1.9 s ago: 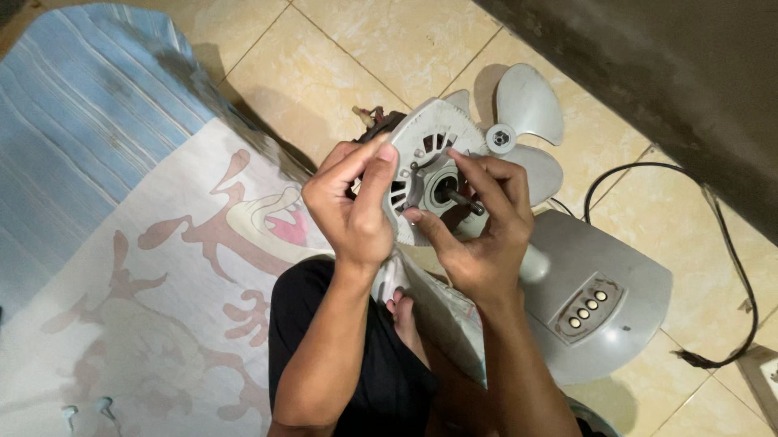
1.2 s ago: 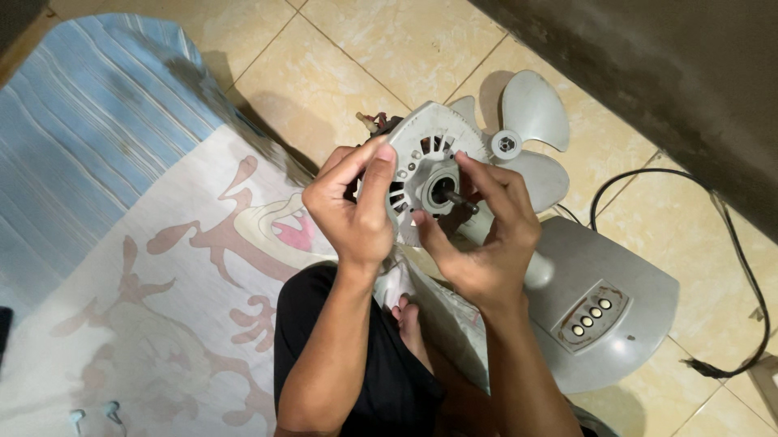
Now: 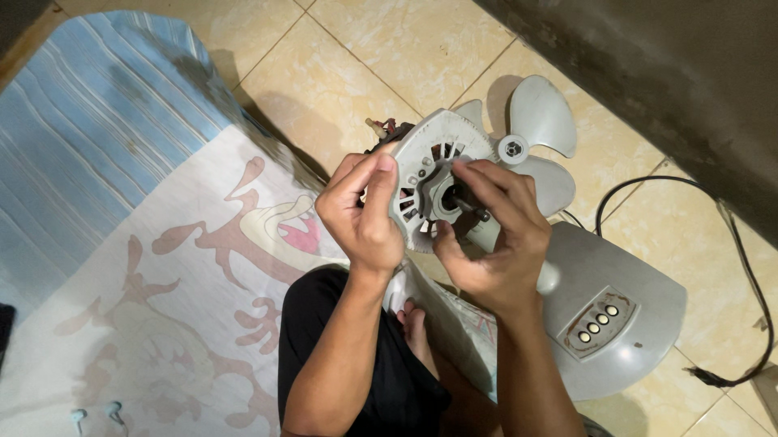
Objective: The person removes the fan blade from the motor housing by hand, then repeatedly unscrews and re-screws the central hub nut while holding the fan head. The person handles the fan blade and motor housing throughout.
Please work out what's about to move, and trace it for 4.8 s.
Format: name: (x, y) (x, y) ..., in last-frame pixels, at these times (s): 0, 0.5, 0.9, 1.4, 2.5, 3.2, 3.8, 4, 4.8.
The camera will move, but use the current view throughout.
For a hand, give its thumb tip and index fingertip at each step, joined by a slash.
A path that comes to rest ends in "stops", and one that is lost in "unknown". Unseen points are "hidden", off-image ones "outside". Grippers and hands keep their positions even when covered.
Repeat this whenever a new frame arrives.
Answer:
right hand: (444, 226)/(460, 166) (427, 216)/(471, 172) (440, 232)/(474, 160) (423, 215)/(467, 164) (437, 224)/(461, 167) (422, 214)/(471, 173) (447, 229)/(455, 162) (424, 230)/(472, 159) (424, 236)/(466, 158)

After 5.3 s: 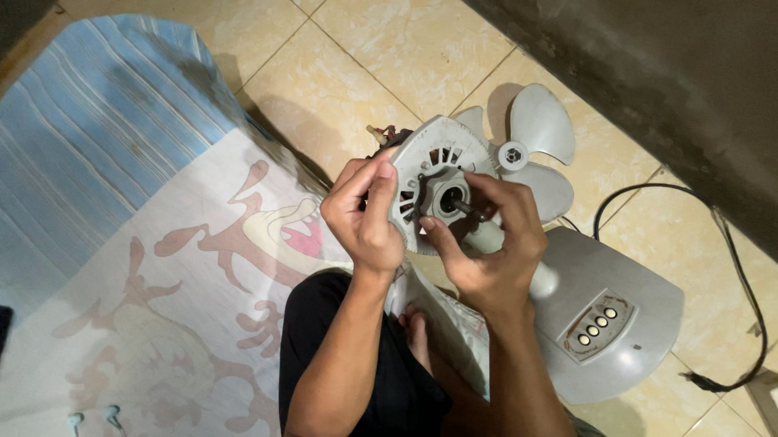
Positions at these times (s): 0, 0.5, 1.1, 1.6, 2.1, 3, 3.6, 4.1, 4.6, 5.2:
right hand: (427, 221)/(471, 178) (431, 230)/(481, 162) (447, 228)/(456, 173) (426, 227)/(475, 166) (449, 234)/(452, 175) (444, 237)/(464, 165) (439, 226)/(466, 169) (429, 223)/(475, 166) (447, 230)/(464, 168) (429, 224)/(468, 169)

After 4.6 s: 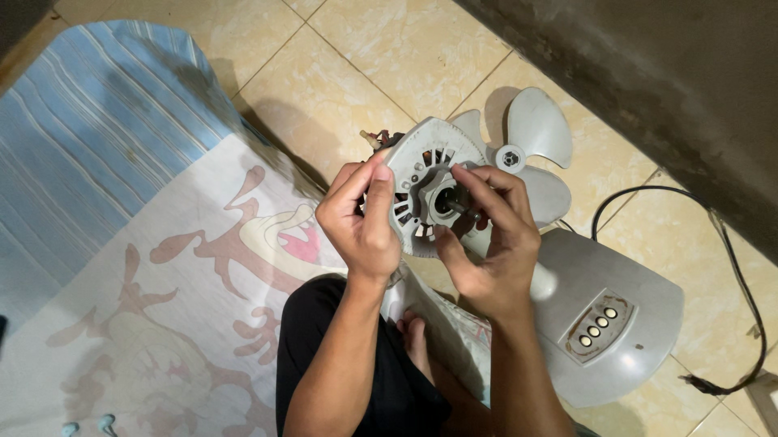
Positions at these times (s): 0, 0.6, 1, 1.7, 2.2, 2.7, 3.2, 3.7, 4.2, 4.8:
right hand: (443, 234)/(459, 172) (425, 228)/(463, 174) (446, 236)/(454, 167) (439, 230)/(450, 179) (436, 223)/(476, 184) (452, 238)/(458, 180) (423, 226)/(472, 184) (444, 236)/(450, 173) (430, 219)/(474, 183) (442, 245)/(474, 169)

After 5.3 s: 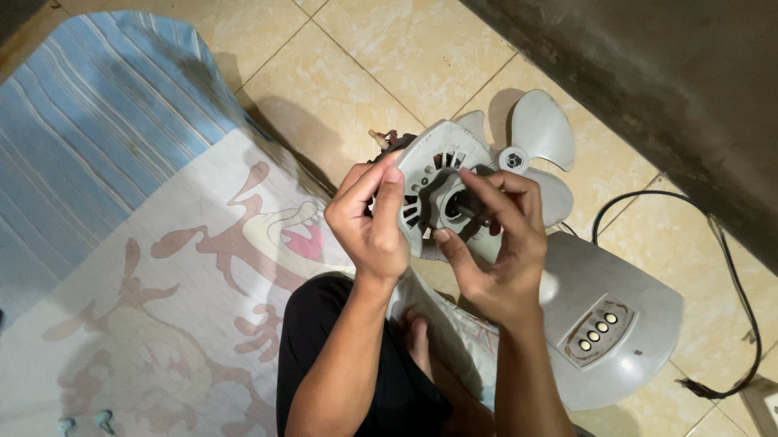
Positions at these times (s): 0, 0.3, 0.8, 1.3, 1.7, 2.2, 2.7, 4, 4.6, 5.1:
right hand: (440, 235)/(466, 176) (450, 241)/(455, 178) (433, 225)/(483, 189) (452, 237)/(460, 177) (444, 223)/(502, 177) (440, 235)/(470, 184) (442, 239)/(488, 172) (442, 217)/(487, 191) (443, 238)/(492, 171) (438, 230)/(476, 183)

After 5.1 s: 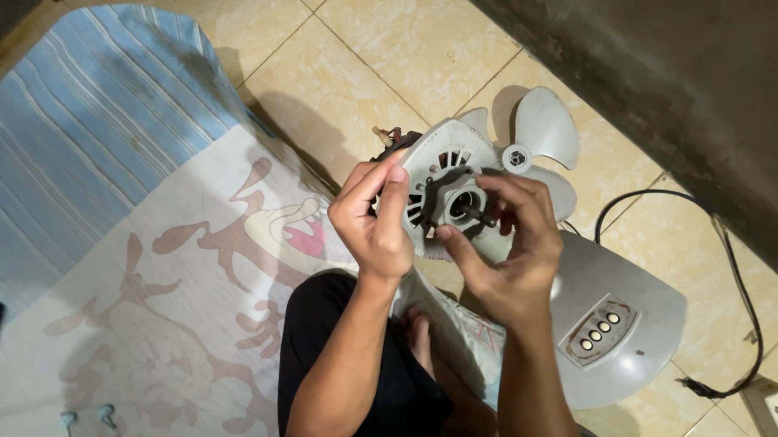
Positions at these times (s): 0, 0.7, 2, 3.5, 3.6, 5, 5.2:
grey fan motor housing on stand: (446, 182) (446, 184) (446, 183) (423, 181) (423, 182) (420, 186) (414, 186)
grey plastic hub nut: (463, 205) (464, 206) (464, 205) (474, 207) (477, 206) (497, 213) (537, 202)
left hand: (398, 168)/(403, 148) (397, 169)/(402, 151) (398, 168)/(405, 152) (377, 159)/(380, 144) (377, 159)/(380, 144) (372, 162)/(375, 149) (368, 164)/(371, 150)
right hand: (441, 230)/(481, 183) (452, 223)/(501, 191) (438, 225)/(486, 189) (453, 235)/(499, 180) (454, 234)/(502, 178) (512, 246)/(506, 170) (556, 233)/(552, 169)

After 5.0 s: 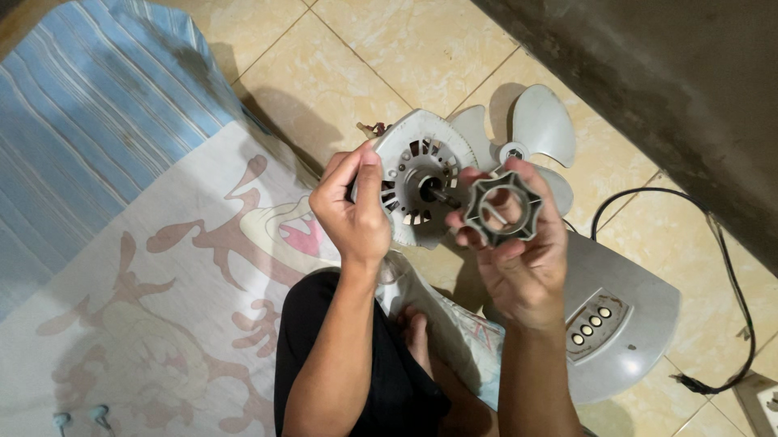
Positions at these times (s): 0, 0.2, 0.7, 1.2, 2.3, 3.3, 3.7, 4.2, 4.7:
grey fan motor housing on stand: (419, 178) (413, 178) (397, 177) (384, 177) (378, 173) (379, 172) (393, 176) (411, 177) (409, 183)
grey plastic hub nut: (503, 209) (544, 198) (532, 171) (499, 196) (491, 173) (455, 173) stops
left hand: (371, 153)/(373, 140) (366, 155)/(369, 141) (349, 150)/(353, 140) (335, 153)/(340, 146) (329, 151)/(335, 145) (331, 150)/(337, 144) (349, 145)/(356, 138) (380, 156)/(375, 148) (382, 168)/(369, 163)
right hand: (514, 241)/(508, 163) (559, 228)/(555, 162) (535, 183)/(540, 146) (489, 206)/(504, 192) (477, 180)/(490, 164) (467, 182)/(472, 181) (454, 251)/(453, 220) (472, 251)/(468, 217) (470, 248)/(470, 221)

